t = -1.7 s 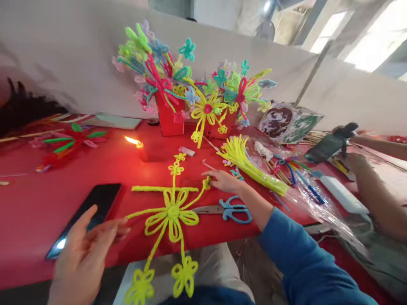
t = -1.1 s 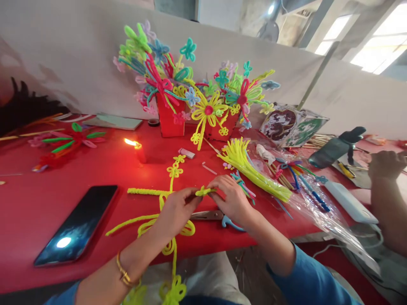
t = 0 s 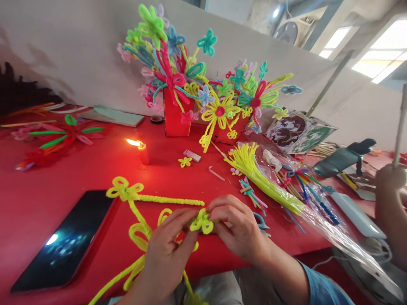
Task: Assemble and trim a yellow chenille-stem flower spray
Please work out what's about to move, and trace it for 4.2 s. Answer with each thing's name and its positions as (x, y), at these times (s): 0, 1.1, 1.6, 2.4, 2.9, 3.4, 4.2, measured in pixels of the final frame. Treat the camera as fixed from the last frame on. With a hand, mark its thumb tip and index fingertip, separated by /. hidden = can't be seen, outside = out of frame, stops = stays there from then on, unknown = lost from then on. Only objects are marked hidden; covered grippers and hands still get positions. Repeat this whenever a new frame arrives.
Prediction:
yellow chenille flower spray: (160, 251) (143, 245) (137, 251) (137, 250) (137, 250) (138, 250) (142, 247)
translucent glue stick: (217, 174) (171, 154) (147, 149) (146, 147) (146, 147) (146, 147) (197, 199)
left hand: (196, 225)/(202, 212) (177, 222)/(183, 215) (175, 222)/(181, 214) (175, 218)/(181, 212) (174, 220)/(181, 211) (175, 220)/(181, 212) (177, 222)/(183, 213)
right hand: (214, 216)/(209, 222) (181, 157)/(178, 156) (155, 149)/(155, 149) (155, 148)/(154, 149) (155, 148)/(154, 149) (154, 148)/(153, 149) (215, 192)/(209, 196)

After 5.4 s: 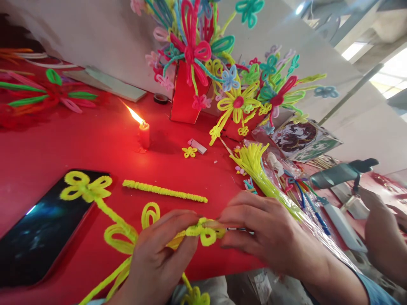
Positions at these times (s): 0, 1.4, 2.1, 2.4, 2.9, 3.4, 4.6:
yellow chenille flower spray: (148, 249) (143, 251) (141, 252) (143, 250) (145, 251) (150, 251) (186, 193)
translucent glue stick: (226, 225) (225, 226) (232, 188) (203, 198) (207, 190) (207, 188) (277, 210)
left hand: (194, 229)/(201, 223) (194, 233)/(200, 227) (188, 232)/(196, 232) (193, 230)/(202, 228) (187, 221)/(191, 196) (197, 218)/(193, 193) (234, 170)/(222, 144)
right hand: (221, 241)/(216, 227) (227, 230)/(224, 232) (236, 213)/(227, 211) (203, 232)/(198, 224) (208, 209)/(210, 217) (205, 213)/(204, 211) (288, 224)/(259, 216)

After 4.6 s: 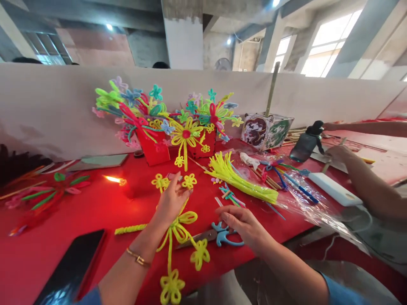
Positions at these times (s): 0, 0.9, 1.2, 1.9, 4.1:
translucent glue stick: (220, 204) (209, 259) (199, 255) (199, 247) (198, 244)
left hand: (191, 187)/(181, 172) (110, 296)/outside (129, 286)/(140, 270) (116, 303)/outside unknown
right hand: (221, 212)/(215, 215) (213, 290)/(206, 296) (203, 289)/(193, 290) (202, 275)/(193, 276) (201, 267)/(192, 273)

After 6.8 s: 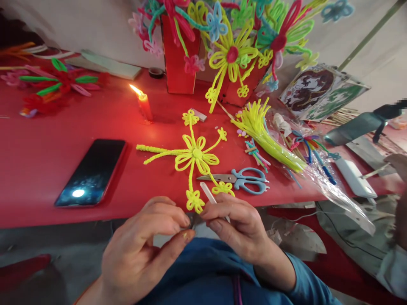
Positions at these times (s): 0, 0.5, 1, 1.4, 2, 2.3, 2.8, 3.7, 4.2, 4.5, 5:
translucent glue stick: (210, 195) (212, 195) (213, 195) (213, 194) (215, 193) (215, 194) (218, 193) (219, 193) (220, 195) (221, 194) (224, 161)
left hand: (180, 226)/(181, 237) (188, 230)/(186, 240) (183, 228)/(193, 235) (179, 222)/(179, 231) (171, 220)/(159, 241) (171, 221)/(157, 243) (177, 224)/(189, 219) (177, 225)/(185, 228) (173, 230)/(182, 202) (170, 228)/(179, 199) (134, 212)/(138, 223)
right hand: (212, 223)/(200, 223) (212, 221)/(201, 223) (214, 221)/(204, 223) (214, 219)/(203, 221) (215, 216)/(206, 217) (215, 216)/(206, 219) (216, 216)/(209, 217) (219, 217)/(211, 218) (220, 218)/(211, 219) (220, 220)/(213, 221) (224, 182)/(215, 183)

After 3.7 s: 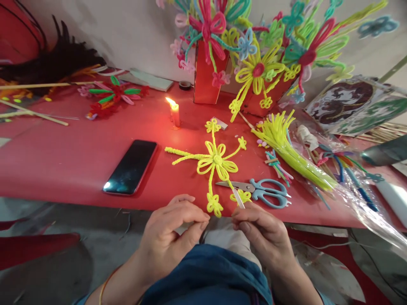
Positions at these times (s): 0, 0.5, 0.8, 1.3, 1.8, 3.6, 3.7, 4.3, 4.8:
yellow chenille flower spray: (218, 160) (218, 160) (218, 160) (218, 160) (215, 158) (214, 167) (212, 173) (203, 174) (201, 174)
translucent glue stick: (239, 199) (240, 201) (241, 201) (247, 168) (223, 144) (231, 144) stops
left hand: (202, 221)/(210, 225) (199, 225)/(210, 200) (195, 223)/(208, 197) (167, 203)/(171, 212) (178, 169)/(183, 172) (194, 123)/(191, 121) (197, 130)/(193, 129) (198, 133)/(200, 136) (196, 133)/(195, 137)
right hand: (240, 222)/(233, 221) (241, 223)/(233, 222) (241, 225)/(234, 224) (247, 187)/(239, 187) (220, 160)/(215, 150) unknown

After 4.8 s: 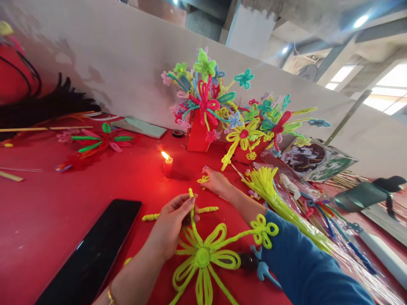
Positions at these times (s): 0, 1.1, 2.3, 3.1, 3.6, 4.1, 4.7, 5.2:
yellow chenille flower spray: (203, 257) (199, 265) (198, 264) (198, 271) (199, 265) (206, 266) (200, 263) (194, 259)
translucent glue stick: (229, 200) (229, 200) (229, 200) (229, 200) (229, 200) (229, 200) (226, 177) (173, 159)
small yellow chenille flower: (203, 180) (189, 194) (194, 201) (197, 203) (201, 199) (213, 191) (210, 195) (210, 195)
left hand: (197, 198)/(194, 201) (199, 200)/(198, 205) (199, 202)/(202, 212) (204, 205)/(206, 216) (204, 208)/(200, 208) (204, 212)/(210, 207) (198, 202)/(195, 207) (196, 202)/(196, 203)
right hand: (201, 184)/(201, 175) (203, 190)/(202, 183) (202, 198)/(204, 203) (202, 199)/(204, 205) (203, 194)/(207, 196) (215, 186)/(214, 188) (230, 181)/(229, 180) (180, 159)/(178, 158)

